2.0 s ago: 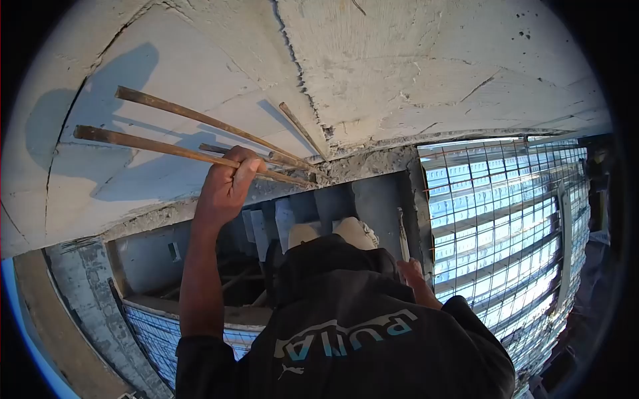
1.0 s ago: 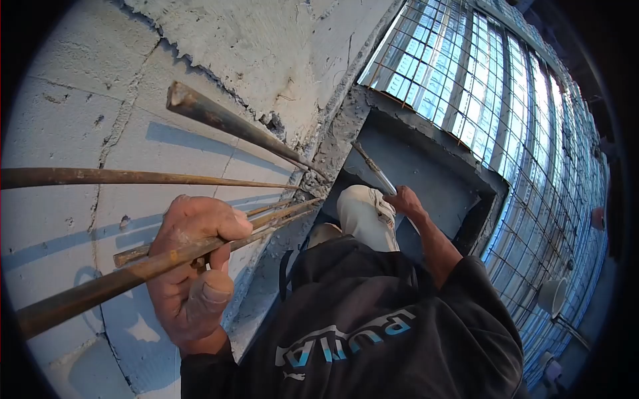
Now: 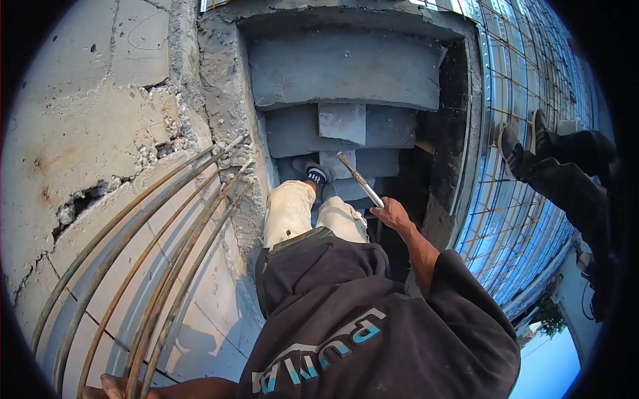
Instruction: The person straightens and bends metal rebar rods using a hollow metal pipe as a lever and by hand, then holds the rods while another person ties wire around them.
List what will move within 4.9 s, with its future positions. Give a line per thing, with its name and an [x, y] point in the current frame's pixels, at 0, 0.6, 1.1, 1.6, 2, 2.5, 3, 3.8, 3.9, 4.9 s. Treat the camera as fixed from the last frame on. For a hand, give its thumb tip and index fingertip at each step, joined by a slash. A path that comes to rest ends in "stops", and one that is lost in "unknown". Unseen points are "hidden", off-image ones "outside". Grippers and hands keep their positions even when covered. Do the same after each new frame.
shiny metal pipe lever: [365, 187] [335, 181] [309, 217] [285, 222] [269, 239] [267, 241] [272, 248] [273, 249] [274, 249] [255, 246]
short thick rebar rod: hidden [190, 307] [187, 289] [181, 276] [176, 274] [174, 334] [152, 373] [212, 361] [213, 368] [167, 373]
long rusty rebar rod: [180, 254] [128, 233] [115, 209] [115, 209] [115, 209] hidden hidden hidden hidden hidden
right hand: [373, 210]/[382, 209] [350, 205]/[358, 202] [311, 230]/[320, 230] [284, 239]/[297, 242] [260, 253]/[269, 256] [266, 272]/[273, 277] [273, 274]/[281, 279] [276, 275]/[283, 277] [274, 275]/[282, 278] [257, 271]/[264, 271]

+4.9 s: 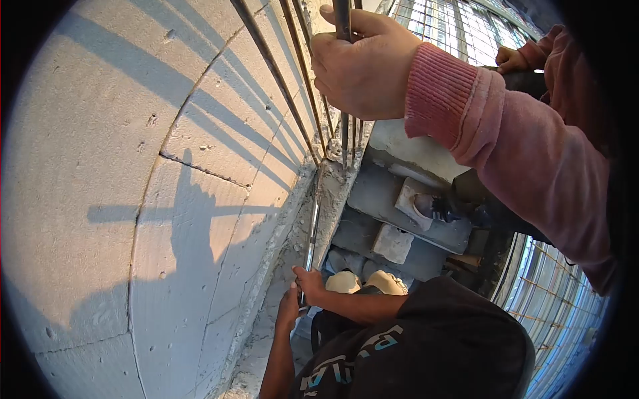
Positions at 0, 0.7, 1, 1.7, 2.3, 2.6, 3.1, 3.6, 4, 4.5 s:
shiny metal pipe lever: [313, 239] [304, 232] [304, 230] [301, 239] [300, 236] [300, 229] [299, 228] [299, 226] [297, 227] [293, 234]
short rusty rebar rod: [277, 75] [277, 75] [277, 75] [277, 75] [270, 46] [292, 41] [293, 41] [310, 57] [296, 41] [276, 86]
left hand: [292, 283]/[303, 289] [277, 262]/[292, 283] [277, 266]/[288, 290] [295, 275]/[296, 285] [298, 277]/[289, 284] [295, 278]/[286, 285] [291, 271]/[286, 285] [279, 259]/[288, 261] [279, 255]/[288, 261] [283, 255]/[291, 263]
right hand: [295, 267]/[301, 273] [281, 262]/[280, 273] [281, 259]/[280, 271] unknown

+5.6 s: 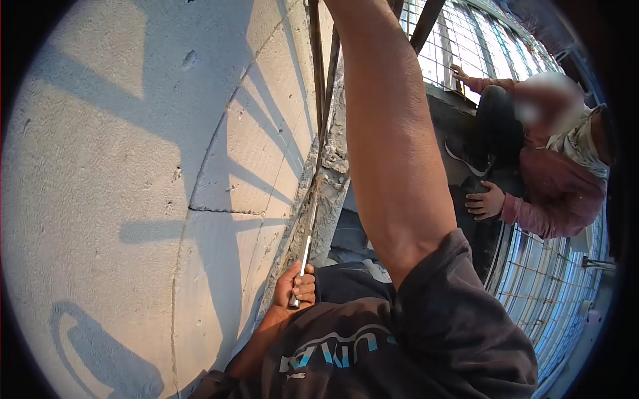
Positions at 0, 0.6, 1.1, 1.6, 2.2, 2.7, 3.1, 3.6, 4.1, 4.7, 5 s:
shiny metal pipe lever: hidden [302, 252] [303, 254] [308, 242] [310, 247] [310, 246] [312, 251] [329, 229] [401, 230] [366, 233] [348, 240]
short thick rebar rod: [394, 91] [394, 91] [394, 91] [394, 91] [394, 91] [394, 91] [394, 91] [394, 91] [394, 91] [394, 146] [380, 153]
short rusty rebar rod: hidden [287, 185] [276, 196] [298, 88] [299, 84] [329, 95] stops

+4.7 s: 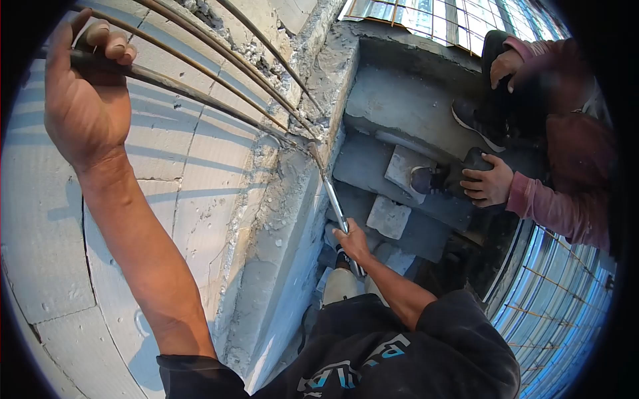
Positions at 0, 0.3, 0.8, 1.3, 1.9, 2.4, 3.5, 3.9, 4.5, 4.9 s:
shiny metal pipe lever: [336, 207] [317, 214] [294, 225] [296, 223] [285, 221] [281, 219] [285, 220] [284, 225] [290, 206] [288, 215]
short thick rebar rod: [200, 97] [194, 109] [214, 99] [219, 24] [219, 24] [219, 24] [219, 24] [219, 24] [219, 24] [211, 20]
long rusty rebar rod: hidden hidden hidden hidden hidden hidden outside outside [205, 4] [205, 4]
left hand: [64, 38]/[98, 9] [56, 74]/[82, 59] [107, 59]/[136, 22] [273, 262]/[289, 266] [256, 249]/[276, 251] [256, 247]/[266, 254] unknown
right hand: [335, 230]/[342, 226] [307, 238]/[315, 235] [276, 242]/[284, 249] [269, 251]/[270, 260] [269, 246]/[266, 252] [259, 244]/[256, 252] [265, 241]/[266, 254] stops

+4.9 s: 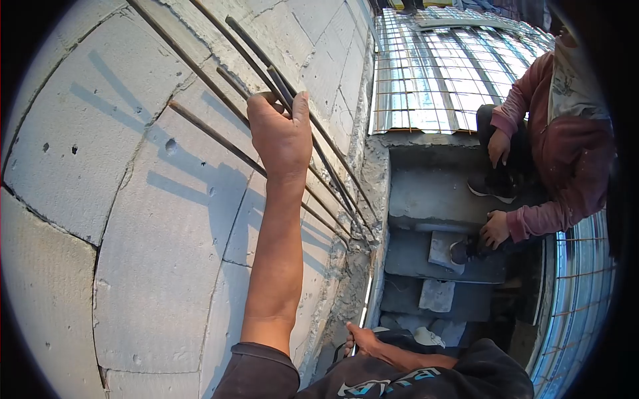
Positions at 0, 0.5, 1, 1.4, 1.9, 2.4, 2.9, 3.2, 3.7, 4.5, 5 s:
shiny metal pipe lever: [366, 297] [366, 303] [364, 303] [364, 304] [365, 307] [364, 310] [365, 307] [365, 297] [362, 297] [364, 305] [368, 300]
short thick rebar rod: [321, 158] [323, 169] [325, 168] [328, 173] [329, 178] [304, 214] [312, 231] [301, 190] [300, 161] [320, 212] [352, 176]
left hand: [302, 95]/[278, 99] [293, 104]/[274, 107] [302, 99]/[295, 104] [301, 107]/[298, 110] [295, 88]/[292, 106] [277, 188]/[271, 214] [250, 210]/[272, 230] [255, 136]/[273, 161] [246, 123]/[273, 138] [262, 181]/[303, 198] [324, 97]/[345, 129]

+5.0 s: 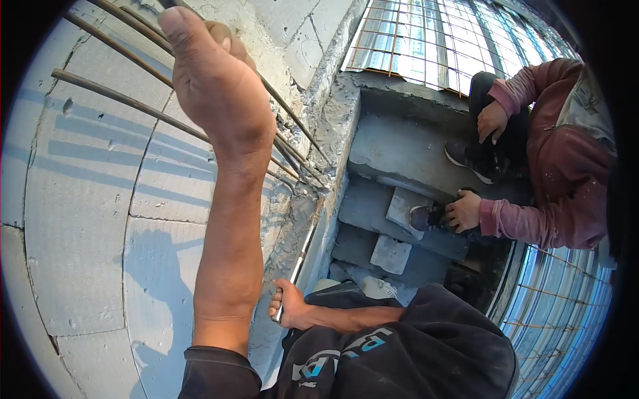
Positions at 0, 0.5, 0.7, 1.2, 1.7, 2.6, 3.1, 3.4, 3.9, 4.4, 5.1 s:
shiny metal pipe lever: [301, 259] [295, 258] [297, 261] [329, 251] [390, 234] [337, 241] [298, 248] [283, 249] [261, 249] [267, 242] [254, 242]
short thick rebar rod: [258, 122] [224, 119] [245, 125] [266, 134] [264, 122] [258, 132] stops
short rusty rebar rod: [180, 125] [180, 125] [180, 125] [180, 125] [180, 125] [214, 143] [217, 145] [209, 137] [194, 120] [218, 99] hidden
left hand: [165, 19]/[220, 58] [117, 71]/[172, 82] [135, 44]/[193, 63] [136, 40]/[190, 61] [129, 26]/[159, 49] [136, 88]/[131, 91] [101, 69]/[96, 87] [93, 79]/[100, 69] [54, 109]/[86, 111] [223, 279]/[236, 257] [227, 276]/[232, 290]
right hand: [273, 282]/[282, 291] [271, 280]/[281, 290] [272, 278]/[280, 288] [304, 266]/[310, 277] [385, 261]/[392, 264] [351, 276]/[354, 278] [286, 275]/[292, 280] [265, 271]/[271, 278] [244, 262]/[248, 275] [245, 269]/[250, 278] [239, 269]/[245, 274]

